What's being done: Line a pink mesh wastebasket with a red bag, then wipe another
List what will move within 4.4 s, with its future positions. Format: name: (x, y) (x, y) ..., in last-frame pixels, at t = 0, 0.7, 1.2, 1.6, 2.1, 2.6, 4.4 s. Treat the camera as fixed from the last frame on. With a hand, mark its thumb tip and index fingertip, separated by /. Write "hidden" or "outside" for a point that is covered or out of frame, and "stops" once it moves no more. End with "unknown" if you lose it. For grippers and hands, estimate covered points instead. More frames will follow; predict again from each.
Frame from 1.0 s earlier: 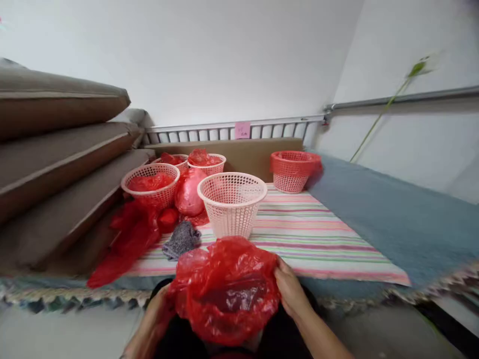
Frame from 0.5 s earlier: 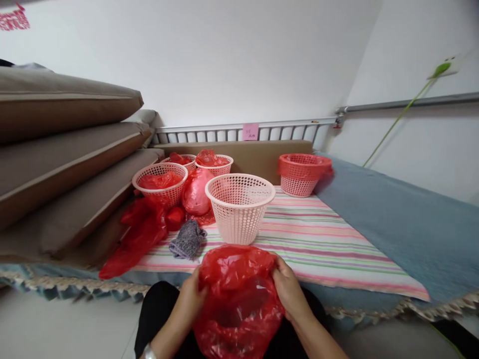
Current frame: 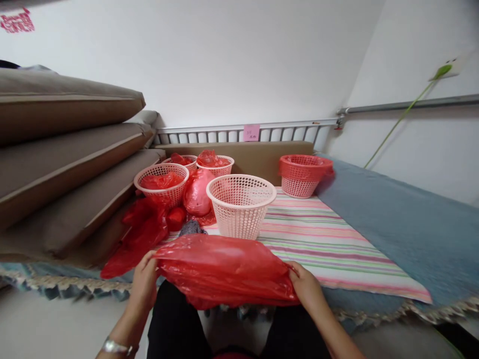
red plastic liner bag: (225, 271) (230, 297) (226, 287) (231, 255) (247, 144) (246, 190) (234, 303)
pink mesh wastebasket: (241, 205) (241, 205) (241, 205) (241, 205) (241, 205) (241, 205) (234, 270)
left hand: (166, 256)/(167, 254) (161, 288)/(172, 282) (179, 301)/(180, 305) (161, 225)/(162, 200) (188, 135)/(179, 116) (213, 185)/(210, 171) (185, 310)/(194, 292)
right hand: (287, 268)/(279, 265) (292, 274)/(276, 269) (288, 307)/(291, 307) (307, 218)/(294, 211) (322, 120)/(322, 115) (284, 170)/(281, 170) (281, 304)/(270, 286)

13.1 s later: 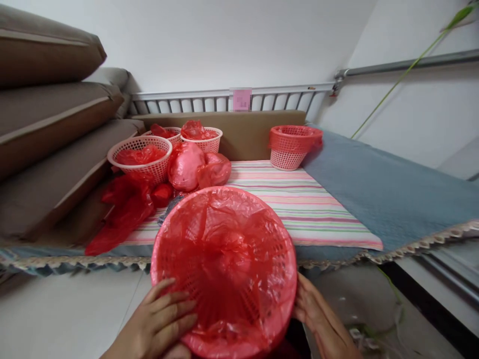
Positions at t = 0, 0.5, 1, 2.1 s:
red plastic liner bag: (225, 269) (220, 213) (220, 211) (225, 215)
pink mesh wastebasket: (225, 273) (220, 223) (220, 220) (224, 220)
left hand: (186, 353)/(203, 321) (206, 257)/(211, 242) (207, 246)/(216, 237) (234, 266)/(230, 232)

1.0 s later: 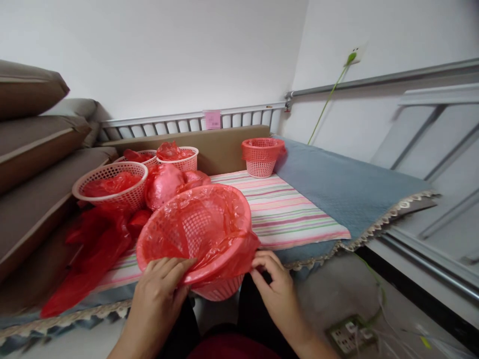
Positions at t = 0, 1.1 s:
left hand: (187, 275)/(196, 263) (216, 291)/(209, 255)
right hand: (252, 268)/(249, 269) (244, 282)/(243, 279)

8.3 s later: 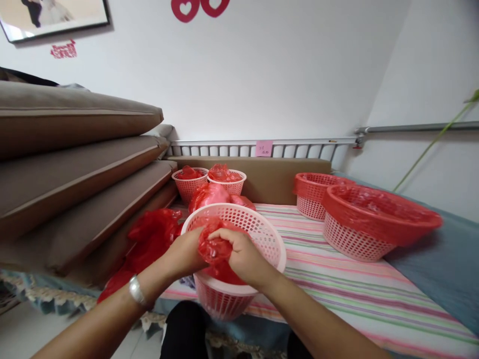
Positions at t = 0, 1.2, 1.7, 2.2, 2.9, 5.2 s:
pink mesh wastebasket: (235, 261) hidden hidden (260, 265) (250, 259) (250, 259)
filled red plastic bag: (219, 253) hidden (178, 200) stops
gray cleaning cloth: (188, 281) (188, 281) (188, 281) (192, 272) (261, 241) hidden

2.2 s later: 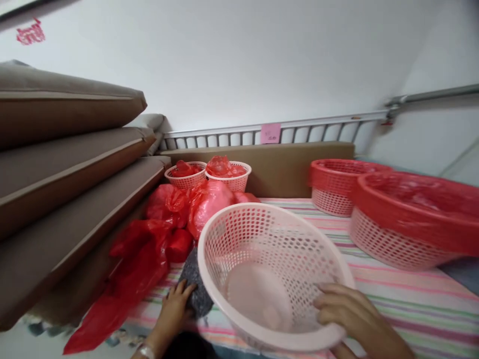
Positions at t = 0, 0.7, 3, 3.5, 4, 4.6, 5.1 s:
pink mesh wastebasket: (273, 277) (260, 266) (260, 266) (260, 266) (269, 273) (283, 298) (285, 303)
gray cleaning cloth: (194, 284) (276, 261) hidden hidden (379, 282) (285, 231) (278, 238)
left hand: (189, 311)/(197, 288) outside unknown
right hand: (326, 336)/(318, 326) outside/(365, 303) unknown

